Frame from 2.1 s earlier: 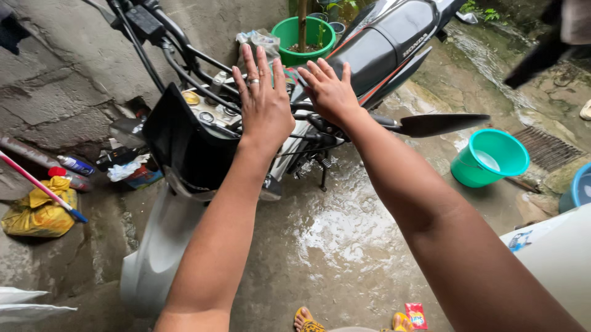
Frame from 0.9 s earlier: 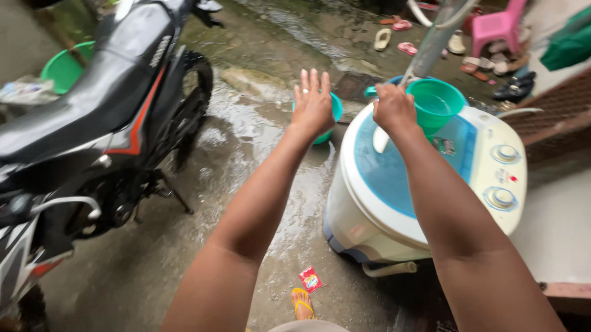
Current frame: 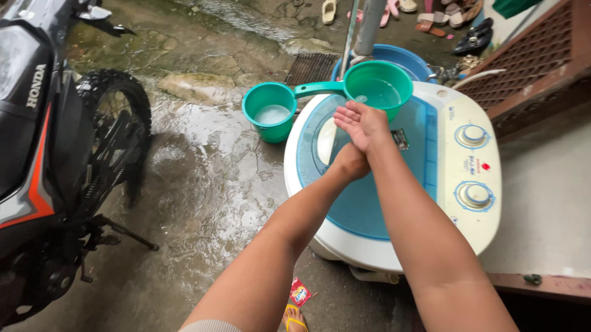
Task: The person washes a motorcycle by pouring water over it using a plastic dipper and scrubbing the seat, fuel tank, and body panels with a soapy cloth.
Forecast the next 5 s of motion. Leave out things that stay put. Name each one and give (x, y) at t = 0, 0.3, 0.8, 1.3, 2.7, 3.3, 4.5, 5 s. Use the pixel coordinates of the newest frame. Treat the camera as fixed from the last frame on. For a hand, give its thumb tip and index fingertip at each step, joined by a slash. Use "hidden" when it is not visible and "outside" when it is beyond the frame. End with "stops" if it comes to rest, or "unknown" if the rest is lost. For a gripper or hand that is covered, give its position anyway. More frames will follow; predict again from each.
green plastic dipper: (376, 90) (398, 105) (437, 108) (378, 112) outside outside outside outside
green shampoo sachet strip: (397, 140) (398, 159) (364, 217) (232, 213) outside outside outside outside
left hand: (373, 160)/(377, 154) (383, 180)/(395, 168) (360, 186)/(357, 182) (263, 184)/(257, 180) outside outside outside outside
right hand: (355, 103)/(348, 105) (365, 94)/(353, 95) (418, 99)/(398, 97) (393, 90)/(379, 98) (0, 13)/(22, 10) outside outside outside

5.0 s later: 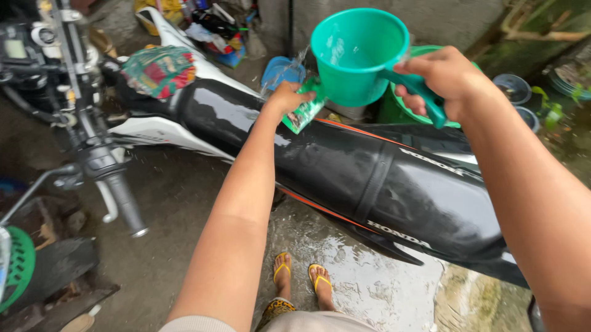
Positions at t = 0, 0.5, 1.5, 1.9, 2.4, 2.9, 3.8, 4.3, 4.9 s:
green plastic dipper: (358, 55) (530, 126) outside (438, 68) (191, 52) (119, 0) (75, 10) outside (154, 23)
green shampoo sachet strip: (304, 106) (415, 188) (409, 175) stops
multicolored patterned cloth: (159, 71) (159, 71) (159, 71) (159, 71) (159, 71) (191, 61) (240, 46) (192, 55) (229, 74)
left hand: (314, 94)/(300, 84) (413, 175)/(418, 158) (525, 183)/(524, 193) (358, 105)/(364, 104) (191, 95)/(193, 88) (110, 11)/(156, 54) (100, 36)/(112, 63) (139, 53)/(111, 52) (193, 57)/(192, 76)
right hand: (402, 67)/(395, 75) (540, 163)/(555, 154) outside (480, 92)/(468, 92) (223, 50)/(223, 46) (134, 28)/(140, 44) (254, 26)/(228, 29) (207, 30)/(178, 31) (230, 37)/(214, 46)

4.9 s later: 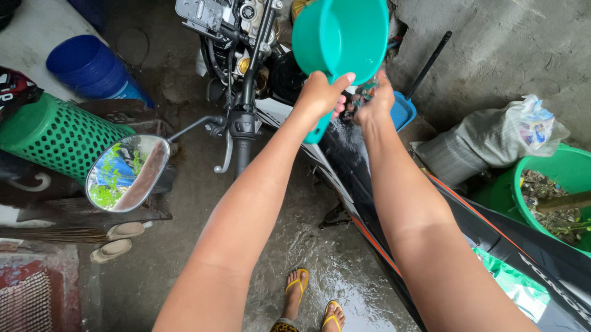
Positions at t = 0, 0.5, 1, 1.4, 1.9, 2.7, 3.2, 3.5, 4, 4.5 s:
green plastic dipper: (342, 39) (315, 57) (297, 136) (280, 180) (197, 291) (249, 302) (281, 261) (286, 260) (287, 326) outside
multicolored patterned cloth: (360, 98) (379, 112) (324, 165) (317, 180) (253, 255) (284, 280) (309, 257) (309, 257) (310, 310) outside
left hand: (355, 79)/(341, 92) (318, 99)/(319, 106) (304, 183)/(296, 189) (286, 246)/(276, 243) outside outside outside outside outside outside
right hand: (382, 70)/(362, 71) (418, 95)/(379, 92) (316, 147)/(312, 139) (304, 191)/(301, 178) (238, 278)/(240, 258) (280, 297)/(274, 279) (305, 274)/(301, 255) (306, 269)/(302, 257) (306, 326)/(301, 313) outside

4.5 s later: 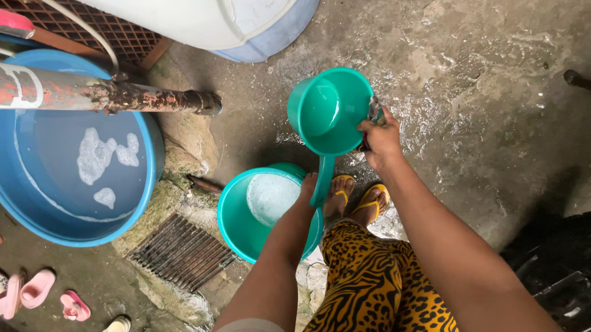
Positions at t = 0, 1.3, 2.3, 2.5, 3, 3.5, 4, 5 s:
green plastic dipper: (331, 112) (498, 141) (489, 86) (478, 66) (454, 68) (443, 76) outside hidden
multicolored patterned cloth: (372, 122) (517, 181) (481, 132) (469, 115) (465, 108) (466, 109) outside hidden
teal plastic bucket: (270, 212) (361, 160) (438, 93) (431, 97) stops
left hand: (328, 190)/(324, 185) (381, 178)/(371, 168) (427, 29)/(421, 34) (441, 68)/(424, 81) (416, 97)/(416, 96) (417, 101)/(411, 100) (553, 3)/(523, 22) unknown
right hand: (358, 126)/(364, 104) (505, 173)/(520, 162) (481, 122)/(497, 120) (466, 105)/(482, 103) (484, 94)/(480, 101) (484, 99)/(479, 102) outside unknown

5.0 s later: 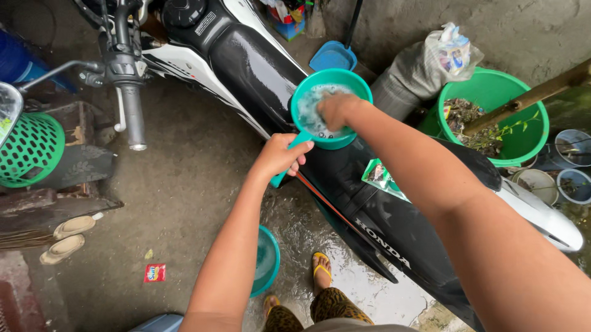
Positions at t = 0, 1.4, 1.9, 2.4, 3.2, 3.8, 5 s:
green plastic dipper: (331, 108) (329, 102) (335, 107) (335, 107) (219, 198) (225, 244) (209, 257)
multicolored patterned cloth: (325, 111) (422, 133) (413, 130) (399, 116) (266, 198) (246, 235) (249, 189)
left hand: (310, 144)/(305, 153) (349, 139)/(334, 117) (355, 148)/(336, 97) (340, 128)/(294, 96) (204, 212)/(208, 215) (223, 254)/(223, 258) (243, 181)/(250, 173)
right hand: (327, 131)/(321, 115) (426, 106)/(422, 115) (415, 105)/(411, 113) (386, 100)/(396, 104) (253, 196)/(260, 184) (241, 235)/(242, 229) (259, 174)/(249, 178)

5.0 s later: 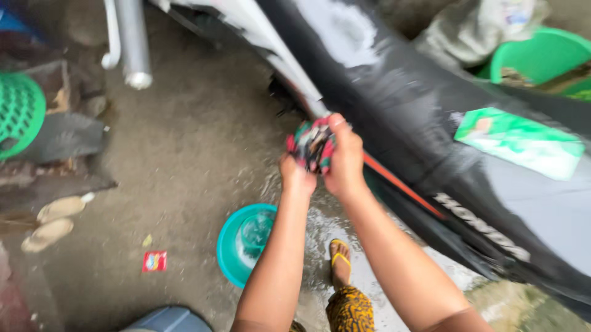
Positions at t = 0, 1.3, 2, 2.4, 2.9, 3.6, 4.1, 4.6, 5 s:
green shampoo sachet strip: (519, 142) (437, 0) (305, 7) outside outside (466, 51) (575, 79) (558, 86) hidden
multicolored patterned cloth: (313, 146) (475, 27) (349, 63) (326, 63) (322, 57) outside (518, 22) outside outside
left hand: (298, 138)/(306, 130) (427, 13)/(408, 23) (337, 39)/(311, 21) (315, 43)/(291, 17) (305, 35)/(283, 3) (449, 69)/(450, 66) (484, 118)/(473, 81) (362, 62)/(349, 46) outside
right hand: (338, 119)/(322, 127) (466, 11)/outside (393, 1)/(331, 20) outside/(303, 24) outside/(310, 18) outside outside outside outside

